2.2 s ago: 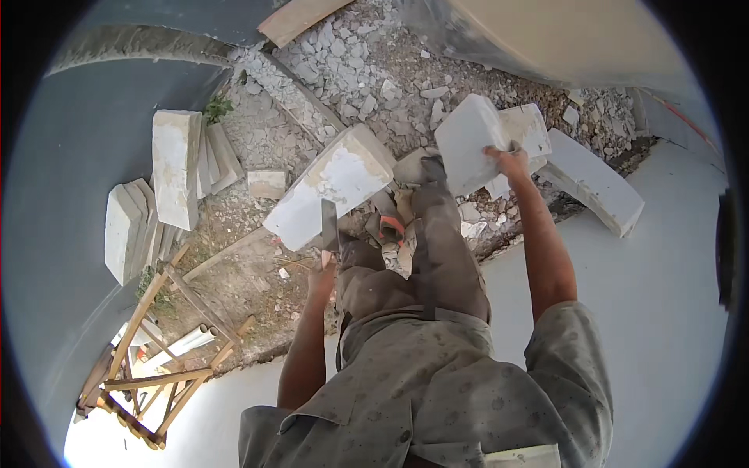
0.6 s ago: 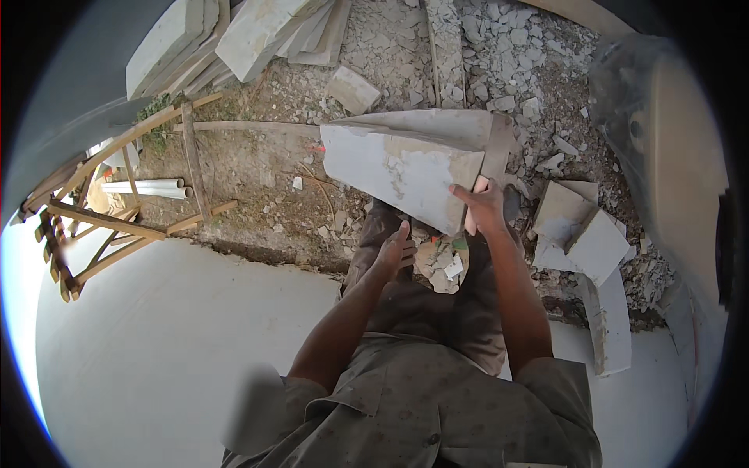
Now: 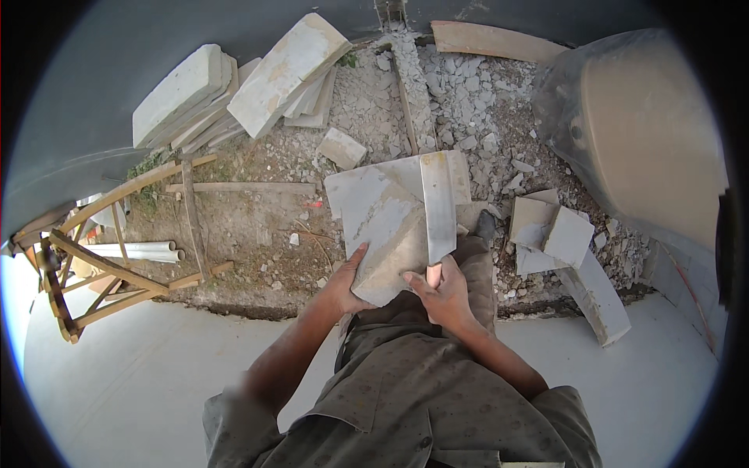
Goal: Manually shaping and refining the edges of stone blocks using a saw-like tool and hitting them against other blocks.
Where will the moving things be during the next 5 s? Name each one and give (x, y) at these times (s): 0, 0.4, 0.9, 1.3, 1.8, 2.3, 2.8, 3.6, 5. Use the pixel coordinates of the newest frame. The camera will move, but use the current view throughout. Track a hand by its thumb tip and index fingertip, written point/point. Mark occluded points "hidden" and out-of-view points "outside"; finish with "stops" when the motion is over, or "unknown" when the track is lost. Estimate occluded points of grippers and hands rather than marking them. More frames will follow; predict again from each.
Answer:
cleaver with pale handle: (438, 216) (406, 190) (346, 148) (334, 176) (308, 186) (286, 176) (308, 170) (299, 162) (298, 166)
long white block with tan mortar patches: (380, 228) (343, 227) (291, 202) (287, 201) (287, 187) (296, 181) (295, 185) (296, 179) (291, 177)
left hand: (365, 242)/(391, 250) (314, 228)/(334, 234) (269, 214)/(253, 195) (247, 216)/(237, 200) (238, 204)/(231, 189) (268, 216)/(247, 175) (273, 218)/(254, 176) (273, 208)/(253, 170) (274, 205)/(252, 168)
right hand: (410, 280)/(425, 262) (354, 249)/(378, 240) (301, 205)/(328, 196) (335, 220)/(345, 224) (310, 229)/(315, 224) (300, 224)/(309, 217) (309, 218)/(317, 218) (300, 208)/(308, 205) (304, 207)/(312, 208)

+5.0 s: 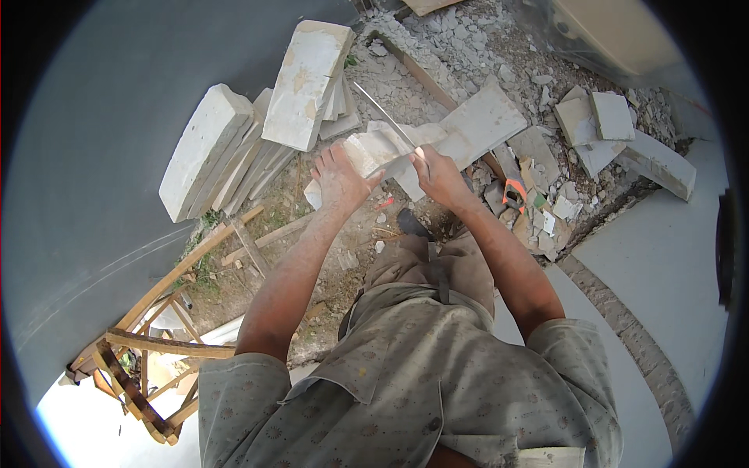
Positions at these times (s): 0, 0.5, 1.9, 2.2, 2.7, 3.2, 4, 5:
cleaver with pale handle: (390, 121) (381, 148) (406, 113) (405, 96) (400, 98) (406, 82) (408, 103) (423, 110)
long white block with tan mortar patches: (374, 151) (370, 153) (353, 109) (351, 106) (353, 108) (355, 111) (360, 113) (360, 108)
left hand: (377, 177)/(338, 146) (384, 176)/(346, 148) (319, 82)/(305, 74) (319, 79)/(305, 71) (322, 83)/(307, 74) (324, 89)/(308, 79) stops
right hand: (415, 157)/(421, 157) (400, 170)/(406, 165) (420, 120)/(424, 123) (412, 124)/(419, 129) (413, 128)/(418, 130) (422, 118)/(426, 122) (421, 129)/(427, 134) (433, 130)/(439, 134)

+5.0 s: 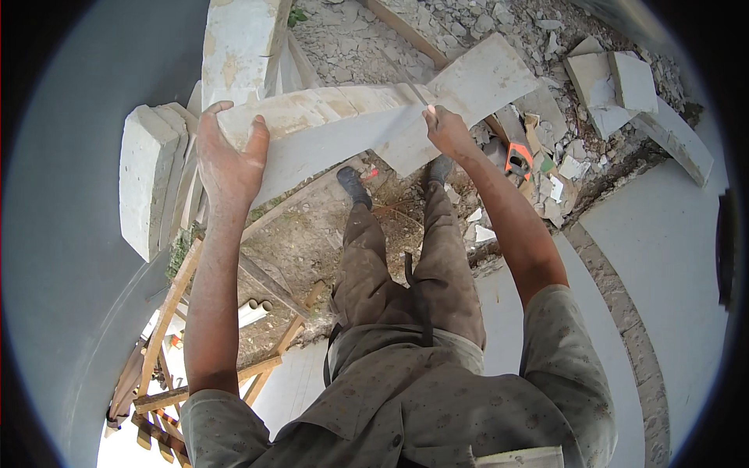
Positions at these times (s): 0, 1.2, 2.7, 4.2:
cleaver with pale handle: (408, 83) (392, 92) (464, 248) (461, 148)
long white block with tan mortar patches: (316, 126) (325, 136) (326, 165) (359, 149)
left hand: (258, 119)/(229, 102) (273, 146)/(242, 126) (293, 167)/(275, 125) (323, 157)/(311, 139)
right hand: (425, 112)/(434, 115) (421, 122)/(427, 123) (449, 266)/(443, 272) (428, 174)/(431, 169)

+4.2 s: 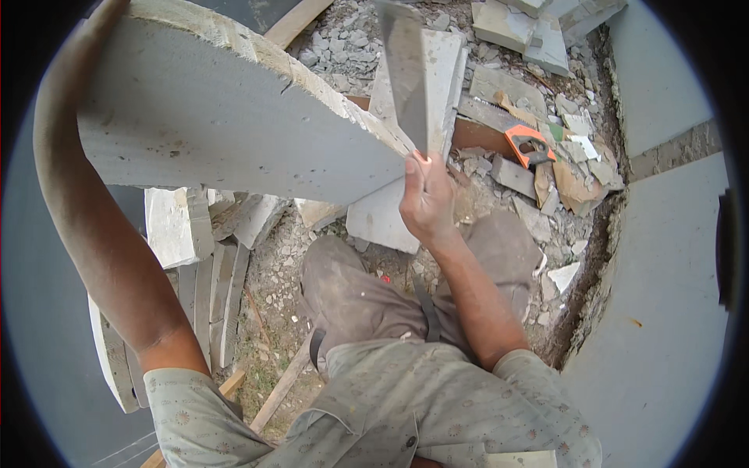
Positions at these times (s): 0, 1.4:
cleaver with pale handle: (407, 84) (392, 126)
right hand: (402, 163)/(406, 159) (408, 185)/(415, 181)

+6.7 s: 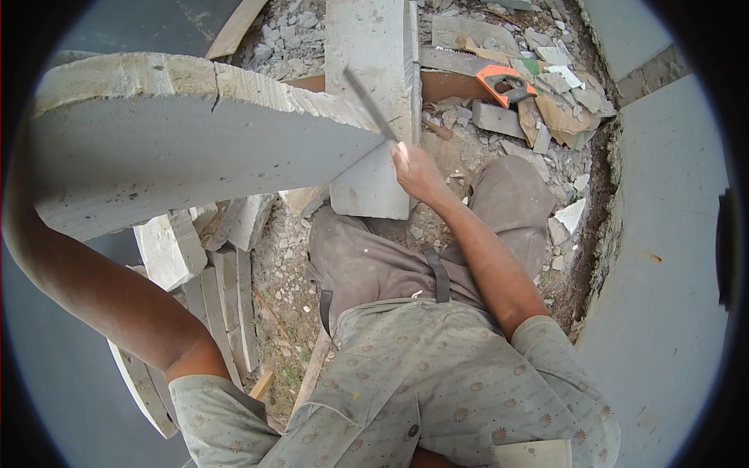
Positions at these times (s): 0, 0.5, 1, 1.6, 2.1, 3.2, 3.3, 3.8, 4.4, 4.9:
cleaver with pale handle: (372, 109) (387, 111) (377, 112) outside (156, 19) outside hidden outside outside hidden
long white block with tan mortar patches: hidden hidden hidden (147, 168) (123, 228) (198, 129) (186, 113) (149, 59) (164, 96) (153, 69)
right hand: (399, 147)/(403, 151) (401, 150)/(404, 156) (401, 156)/(407, 161) (206, 110)/(239, 43) (218, 158)/(243, 79) outside (299, 23)/(364, 11) (335, 110)/(380, 53) (320, 92)/(343, 36) unknown

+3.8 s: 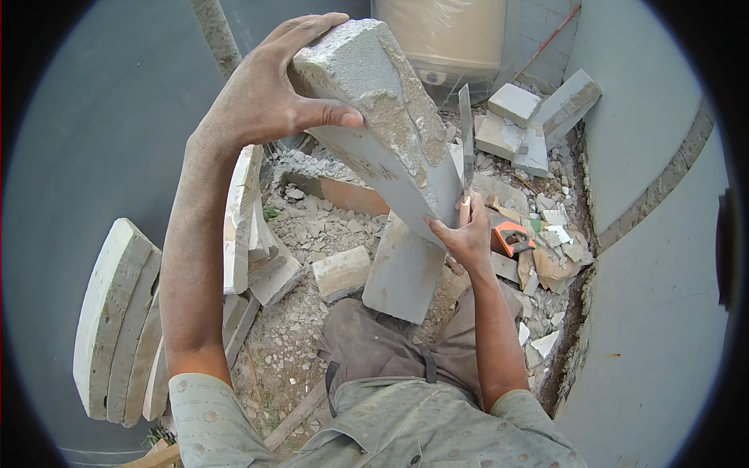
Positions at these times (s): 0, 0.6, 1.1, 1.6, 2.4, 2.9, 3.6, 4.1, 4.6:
cleaver with pale handle: (467, 143) (449, 127) (523, 76) (482, 84) (427, 25) outside outside (408, 6) (418, 10)
long white block with tan mortar patches: (380, 126) (368, 152) (378, 134) (379, 84) (355, 49) (367, 45) stops
left hand: (362, 118)/(341, 17) (379, 151)/(351, 48) (377, 98)/(352, 32) (375, 66)/(351, 23) (380, 70)/(352, 25) (385, 68)/(359, 26) (388, 73)/(360, 27) stops
right hand: (429, 220)/(462, 197) (425, 206)/(446, 178) (508, 146)/(497, 124) (492, 137)/(486, 130) (437, 42)/(441, 62) outside/(437, 18) (435, 6)/(431, 27) (433, 14)/(431, 39) (444, 16)/(436, 50)

